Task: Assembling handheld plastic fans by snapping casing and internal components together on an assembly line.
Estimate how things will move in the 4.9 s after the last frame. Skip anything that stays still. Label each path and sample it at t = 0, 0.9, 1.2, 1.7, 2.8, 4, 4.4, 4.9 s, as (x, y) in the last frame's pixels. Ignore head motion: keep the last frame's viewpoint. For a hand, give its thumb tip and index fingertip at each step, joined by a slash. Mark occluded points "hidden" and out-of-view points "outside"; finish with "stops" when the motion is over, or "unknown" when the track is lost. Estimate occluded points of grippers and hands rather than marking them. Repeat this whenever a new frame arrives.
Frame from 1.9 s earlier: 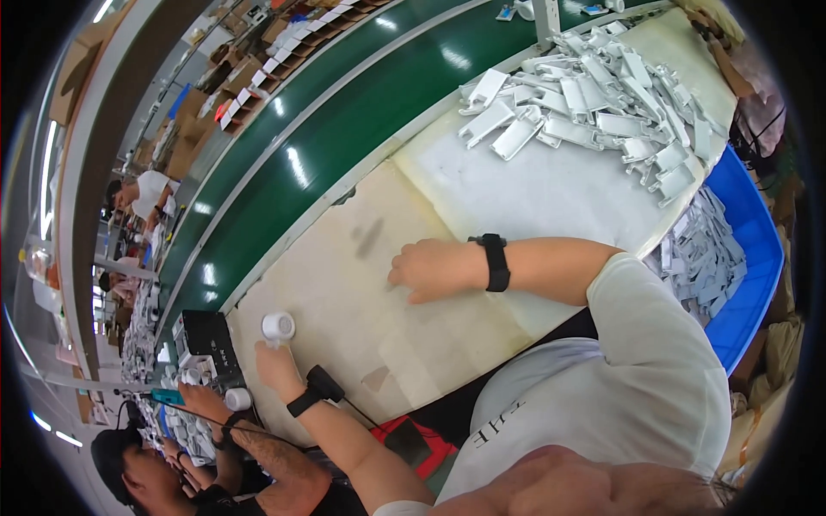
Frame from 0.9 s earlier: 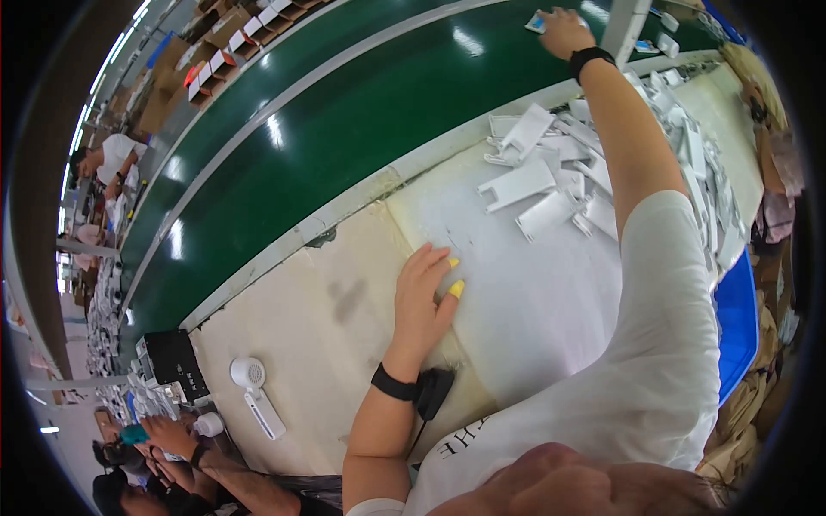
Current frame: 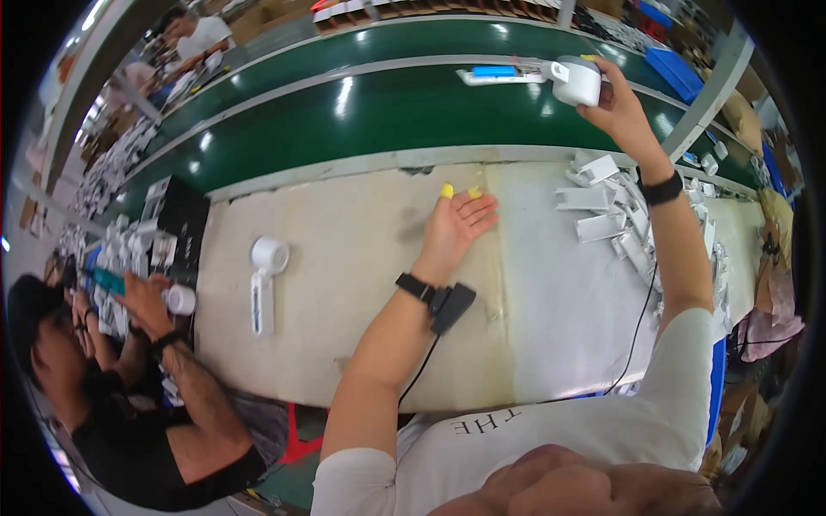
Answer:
white handheld fan: (545, 77) (453, 274) (453, 276) (447, 291) (431, 266) (403, 254) (392, 256) (375, 255)
white plastic handle cover: hidden hidden hidden hidden (583, 200) (443, 262) (430, 270) (422, 269)
left hand: (443, 186)/(474, 187) (440, 263)/(446, 253) (450, 275)/(448, 262) (465, 295)/(455, 279) (431, 261)/(447, 245) (410, 256)/(407, 224) (400, 256)/(401, 224) (385, 259)/(383, 235)
right hand: (585, 110)/(584, 63) (511, 238)/(500, 216) (512, 235)/(499, 218) (497, 276)/(469, 240) (593, 227)/(577, 212) (458, 284)/(452, 239) (445, 292)/(437, 251) (427, 280)/(426, 236)

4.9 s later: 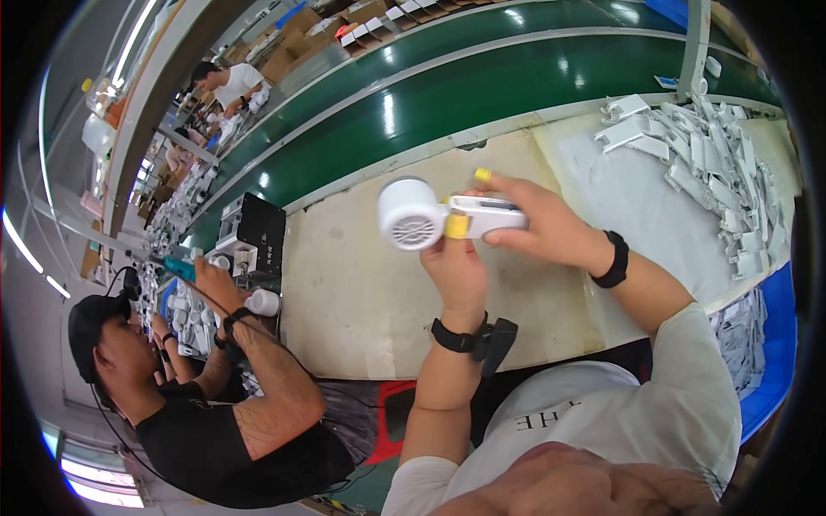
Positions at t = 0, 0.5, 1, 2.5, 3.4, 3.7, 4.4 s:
white handheld fan: (445, 217) (405, 233) (413, 226) (364, 257) stops
white handheld fan: (674, 84) (674, 84) (674, 84) (468, 219) (494, 248) (517, 226) (515, 233)
white plastic handle cover: (489, 218) (458, 238) (464, 236) hidden hidden hidden hidden
left hand: (454, 213)/(448, 194) (406, 228)/(413, 207) (421, 215)/(424, 201) (497, 197)/(531, 212) (495, 210)/(517, 217) (530, 228)/(533, 224) (531, 236)/(523, 228)
right hand: (496, 228)/(486, 188) (485, 249)/(500, 240) (493, 257)/(504, 241) (564, 199)/(535, 193) (561, 244)/(536, 188) (574, 199)/(553, 184) (572, 209)/(553, 182)

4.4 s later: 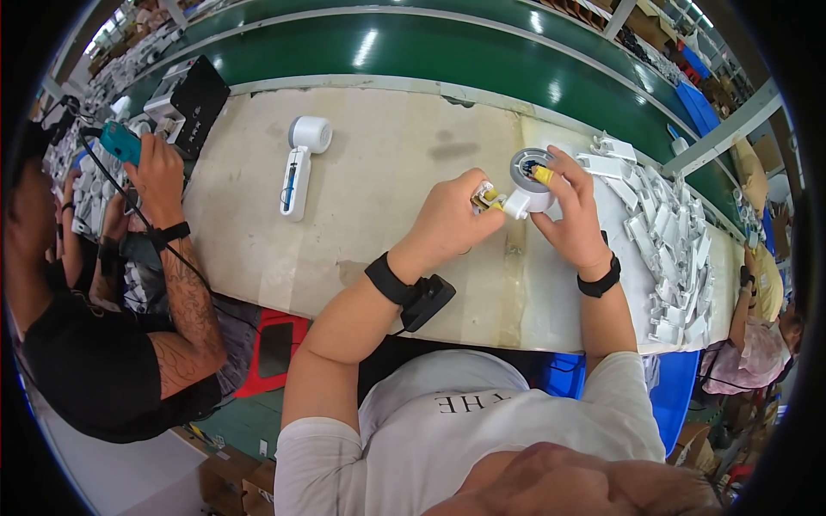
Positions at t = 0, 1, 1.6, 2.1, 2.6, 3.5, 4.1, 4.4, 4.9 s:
white handheld fan: (511, 197) (525, 213) (485, 175) (463, 152) (461, 164) (419, 153) (323, 152) stops
white handheld fan: hidden (686, 134) (686, 134) (686, 134) (686, 134) (686, 134) (686, 134) (644, 98) (622, 73)
white plastic handle cover: hidden hidden (591, 160) (490, 172) (484, 176) (450, 190) hidden hidden hidden
left hand: (490, 212)/(484, 200) (502, 240)/(494, 230) (477, 175)/(491, 172) (457, 162)/(463, 143) (460, 173)/(463, 151) (414, 153)/(427, 133) (337, 162)/(318, 137) (461, 215)/(467, 186) (463, 205)/(469, 191)
right hand: (538, 206)/(539, 172) (533, 219)/(525, 179) (589, 169)/(584, 143) (495, 197)/(504, 147) (483, 197)/(495, 147) (467, 218)/(479, 210) (584, 136)/(584, 124) (631, 120)/(627, 100) (605, 90)/(607, 74)

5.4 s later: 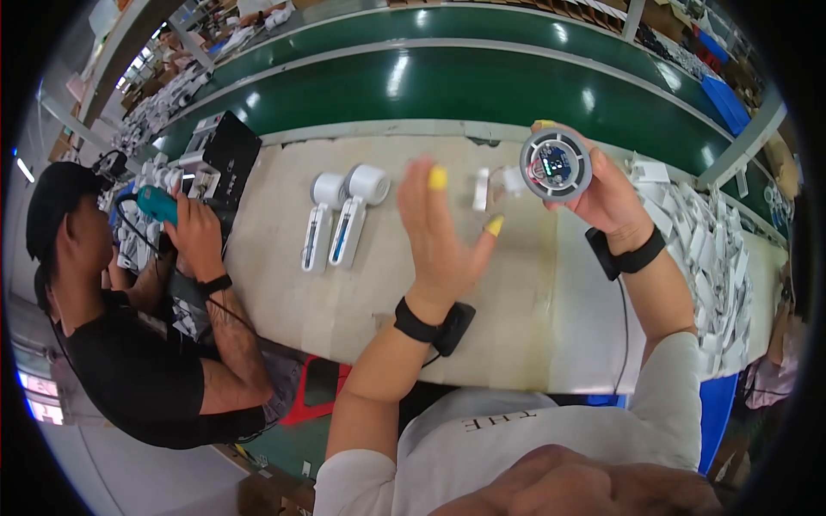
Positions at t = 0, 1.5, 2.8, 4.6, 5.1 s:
white handheld fan: (529, 173) (488, 281) (529, 299) (555, 271) (657, 329)
white plastic handle cover: hidden hidden hidden (566, 205) (515, 238)
left hand: (487, 221)/(444, 176) (489, 239)/(498, 230) (520, 286)/(514, 264) (478, 218)/(482, 198) (496, 236)/(492, 205)
right hand: (596, 148)/(535, 126) (551, 246)/(562, 196) (554, 271)/(544, 223) (577, 226)/(589, 185) (520, 259)/(532, 214)

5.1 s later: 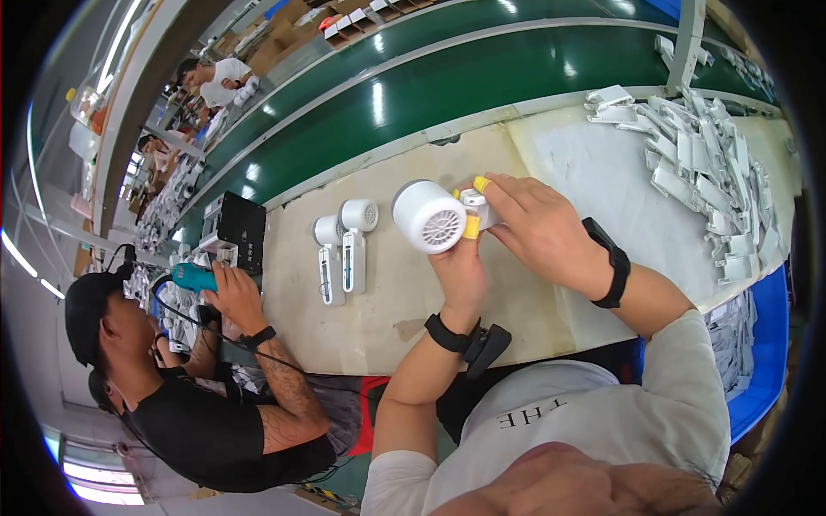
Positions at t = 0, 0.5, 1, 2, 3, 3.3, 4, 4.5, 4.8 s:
white handheld fan: (457, 214) (456, 219) (411, 216) (435, 214) (428, 210) (430, 213) (382, 234) (375, 256) (375, 256)
white handheld fan: (666, 50) (666, 50) (666, 50) (666, 50) (666, 50) (666, 50) (666, 50) (666, 50) (606, 51)
white plastic handle cover: (484, 210) (484, 204) (453, 226) (479, 233) (458, 221) (464, 223) hidden hidden hidden
left hand: (469, 215)/(458, 191) (473, 216)/(461, 194) (405, 214)/(409, 193) (426, 215)/(440, 192) (416, 205)/(438, 189) (416, 210)/(435, 189) (394, 240)/(382, 236) (514, 238)/(504, 201) (521, 236)/(506, 196)
right hand: (500, 228)/(487, 183) (488, 234)/(478, 191) (482, 251)/(477, 234) (489, 268)/(509, 247) (477, 250)/(492, 232) (489, 241)/(503, 235) (499, 214)/(503, 218) (572, 76)/(572, 74) (611, 71)/(615, 70)

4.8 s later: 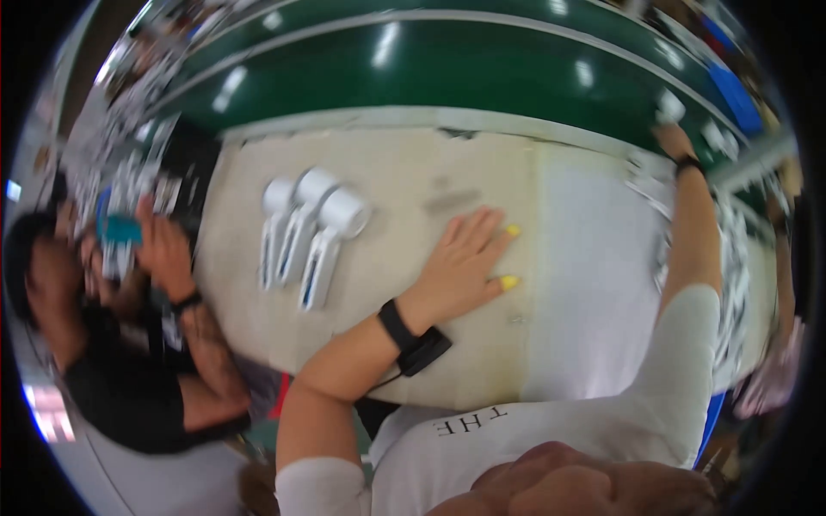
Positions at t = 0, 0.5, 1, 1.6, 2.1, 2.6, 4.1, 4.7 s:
white handheld fan: (328, 243) (328, 243) (336, 230) (329, 228) (329, 228) (329, 229) (337, 230) (369, 245)
white handheld fan: (669, 116) (544, 119) (471, 233) (500, 236) (500, 239) (503, 237) (504, 237) (451, 234)
left hand: (502, 274)/(502, 225) (504, 269)/(507, 228) (333, 250)/(320, 235) (320, 255)/(307, 227) (320, 254)/(306, 227) (321, 254)/(307, 228) (330, 258)/(314, 254) (348, 265)/(345, 256)
right hand: (655, 128)/(658, 129) (577, 140)/(576, 123) (508, 264)/(500, 240) (495, 270)/(489, 248) (495, 270)/(489, 248) (496, 270)/(490, 248) (500, 271)/(496, 250) (513, 268)/(505, 243)

